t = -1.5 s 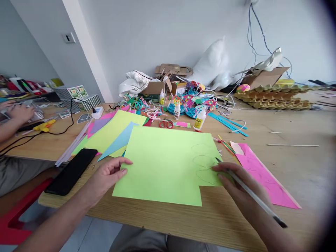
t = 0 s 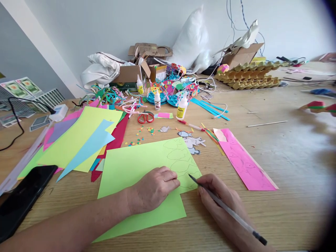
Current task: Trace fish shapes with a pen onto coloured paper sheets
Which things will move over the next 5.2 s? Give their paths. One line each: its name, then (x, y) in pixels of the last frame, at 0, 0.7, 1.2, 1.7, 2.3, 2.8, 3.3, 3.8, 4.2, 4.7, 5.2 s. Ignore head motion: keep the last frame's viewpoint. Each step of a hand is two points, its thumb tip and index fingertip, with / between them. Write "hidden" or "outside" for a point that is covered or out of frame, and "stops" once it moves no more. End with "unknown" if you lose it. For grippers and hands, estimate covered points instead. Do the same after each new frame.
clear pen with black ends: (227, 209) (223, 207) (222, 206) (222, 206) (222, 207) (224, 206) (239, 205) (237, 214) (236, 213) (236, 215) (238, 216)
right hand: (200, 187)/(198, 187) (197, 187)/(195, 188) (198, 187)/(194, 189) (198, 188)/(195, 190) (197, 186)/(195, 188) (199, 186)/(197, 188) (206, 186)/(203, 188) (203, 194)/(202, 198) (203, 195)/(202, 200) (203, 195)/(201, 200) (206, 195)/(204, 200)

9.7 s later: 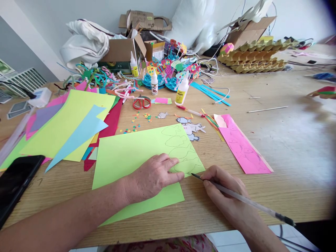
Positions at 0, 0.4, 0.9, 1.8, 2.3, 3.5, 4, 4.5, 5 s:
clear pen with black ends: (242, 198) (238, 198) (241, 198) (246, 190) (225, 185) (222, 183) stops
right hand: (207, 180)/(205, 185) (205, 181)/(204, 186) (206, 181)/(206, 186) (207, 174)/(208, 181) (197, 170)/(195, 171) stops

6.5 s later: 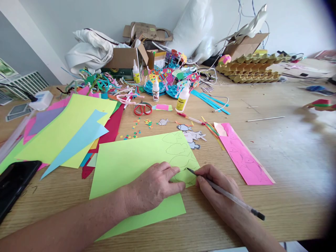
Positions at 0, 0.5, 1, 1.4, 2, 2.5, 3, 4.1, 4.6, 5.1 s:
clear pen with black ends: (225, 193) (226, 193) (226, 193) (227, 193) (228, 193) (229, 193) (235, 181) (211, 149) (201, 158) (198, 158)
left hand: (174, 186)/(180, 186) (174, 185)/(180, 186) (174, 185)/(180, 186) (174, 186)/(181, 186) (174, 186)/(180, 186) (175, 185)/(181, 186) (175, 185)/(180, 186) (161, 156)/(167, 158) (166, 157)/(169, 157) (166, 158)/(169, 158)
right hand: (199, 177)/(196, 178) (200, 177)/(198, 179) (200, 177)/(198, 178) (201, 177)/(199, 180) (201, 177)/(198, 178) (203, 178)/(200, 180) (204, 168)/(202, 171) (190, 145)/(189, 144) (184, 152)/(182, 153) (182, 153)/(180, 155)

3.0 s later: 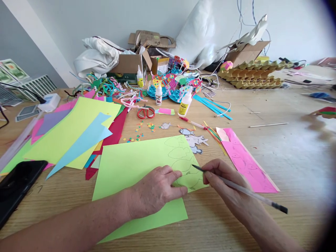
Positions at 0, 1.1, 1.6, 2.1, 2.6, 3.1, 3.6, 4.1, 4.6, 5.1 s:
clear pen with black ends: (238, 187) (214, 154) (203, 163) (200, 163) (200, 163) (201, 163) (204, 162) (205, 161) (206, 161) (213, 158)
left hand: (177, 190)/(182, 191) (164, 160)/(170, 162) (168, 161)/(171, 161) stops
right hand: (207, 173)/(204, 176) (193, 149)/(191, 148) (186, 156)/(184, 157) (184, 157)/(182, 160) (184, 158)/(182, 160) (186, 157)/(183, 159) (188, 155)/(186, 157) (190, 155)/(188, 155) (191, 154)/(189, 155) (193, 156)/(190, 156)

